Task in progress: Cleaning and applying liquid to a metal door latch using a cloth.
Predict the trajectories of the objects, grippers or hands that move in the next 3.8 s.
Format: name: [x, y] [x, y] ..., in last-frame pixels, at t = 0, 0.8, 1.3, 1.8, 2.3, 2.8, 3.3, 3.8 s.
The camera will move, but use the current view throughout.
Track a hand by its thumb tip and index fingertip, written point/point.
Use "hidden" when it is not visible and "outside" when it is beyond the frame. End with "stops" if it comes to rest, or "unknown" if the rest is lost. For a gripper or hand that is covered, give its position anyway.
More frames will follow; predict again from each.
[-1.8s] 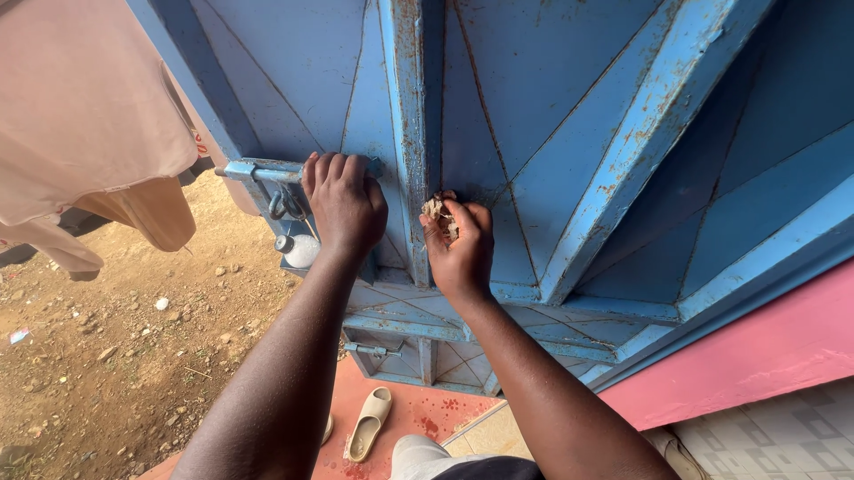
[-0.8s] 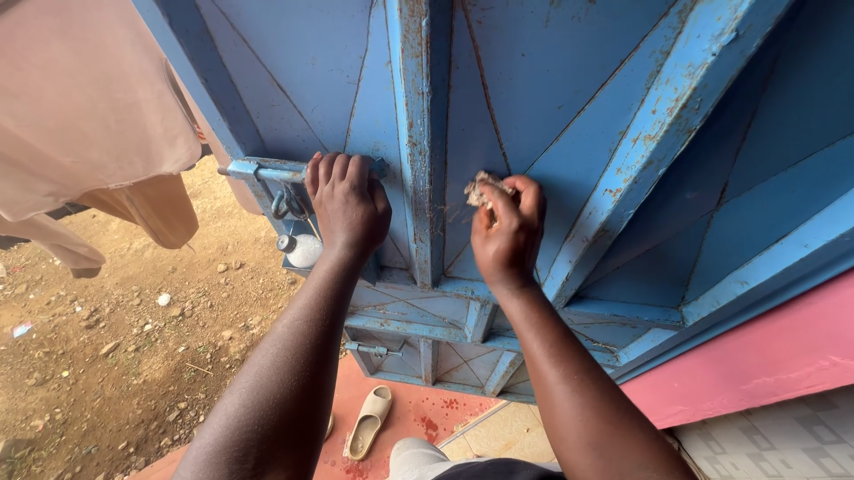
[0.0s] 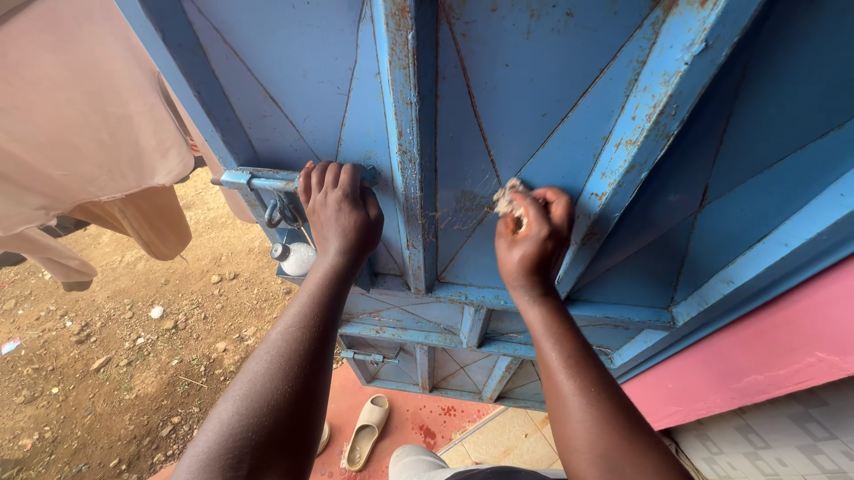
crumpled beige cloth: [510, 200] [483, 187] [451, 152] [440, 157] [434, 191] [440, 237] [440, 253] [447, 257]
left hand: [364, 188]/[358, 174] [362, 188]/[357, 173] [365, 185]/[361, 173] [363, 177]/[360, 174] [370, 174]/[366, 168] [372, 175]/[369, 165] [375, 176]/[371, 169] [371, 229]/[355, 217]
right hand: [510, 217]/[514, 196] [482, 196]/[493, 174] [449, 170]/[458, 144] [441, 165]/[446, 137] [443, 203]/[443, 176] [447, 247]/[443, 227] [449, 261]/[444, 241] [451, 265]/[452, 247]

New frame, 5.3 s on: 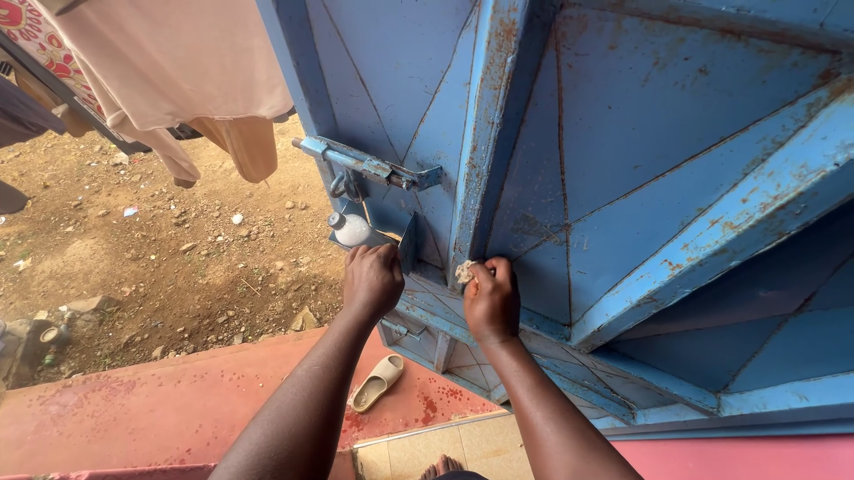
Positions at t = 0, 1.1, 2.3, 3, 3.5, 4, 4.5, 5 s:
crumpled beige cloth: [466, 272] [478, 294] [491, 269] [498, 276] [504, 277] [522, 288] [524, 277] [538, 268]
right hand: [472, 280]/[471, 267] [486, 302]/[482, 286] [496, 281]/[499, 266] [502, 284]/[507, 274] [507, 285]/[512, 273] [523, 295]/[529, 286] [528, 287]/[533, 275] [544, 279]/[544, 263]

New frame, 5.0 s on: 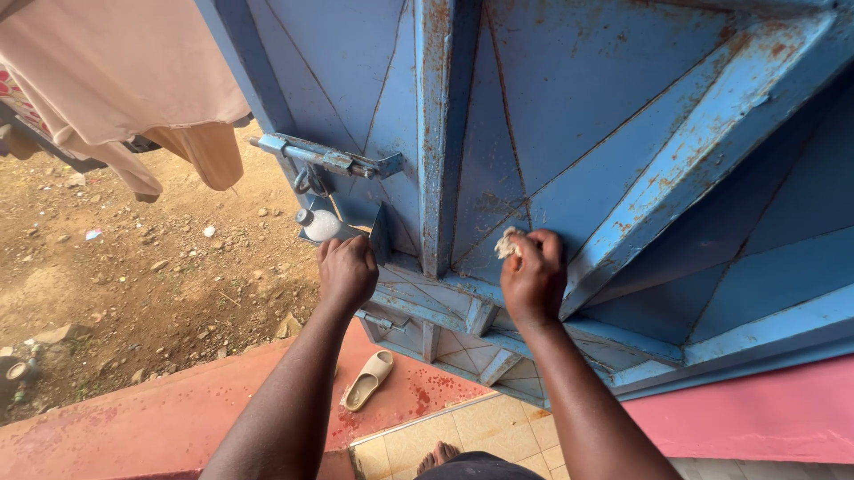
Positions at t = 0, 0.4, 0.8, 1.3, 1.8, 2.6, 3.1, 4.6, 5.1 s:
crumpled beige cloth: [507, 245] [507, 255] [514, 254] [534, 236] [547, 219] [534, 250] [534, 258] [458, 273] [513, 292]
right hand: [514, 256]/[512, 240] [512, 263]/[512, 242] [520, 265]/[520, 246] [539, 248]/[539, 230] [550, 234]/[550, 214] [542, 257]/[541, 241] [536, 268]/[537, 252] [465, 276]/[464, 265] [517, 303]/[518, 288]

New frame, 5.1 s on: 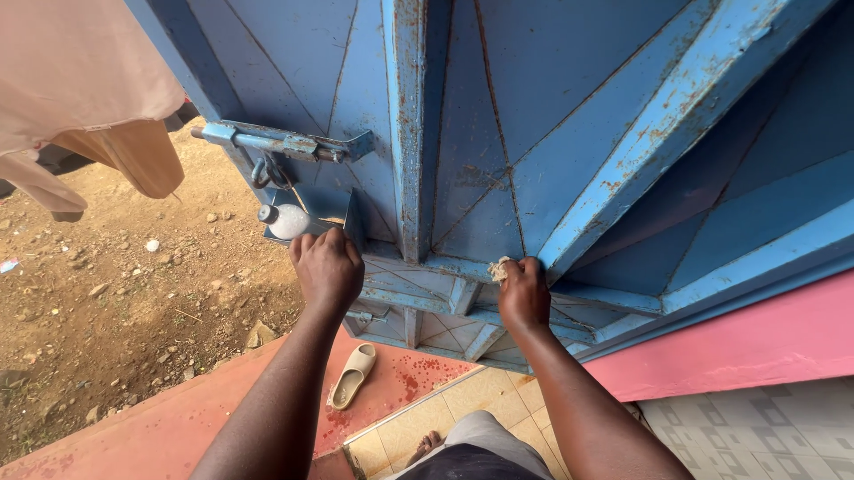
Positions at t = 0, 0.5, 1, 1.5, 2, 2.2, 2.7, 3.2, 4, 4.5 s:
crumpled beige cloth: [500, 269] [476, 263] [430, 254] [497, 266] [507, 264] [506, 267] [509, 274] [504, 278] stops
right hand: [506, 280]/[505, 265] [480, 272]/[484, 256] [439, 258]/[433, 247] [500, 272]/[505, 259] [495, 282]/[509, 265] [503, 286]/[515, 260] [508, 283]/[522, 265] [506, 292]/[522, 269] [500, 285]/[519, 266] [495, 286]/[512, 267]

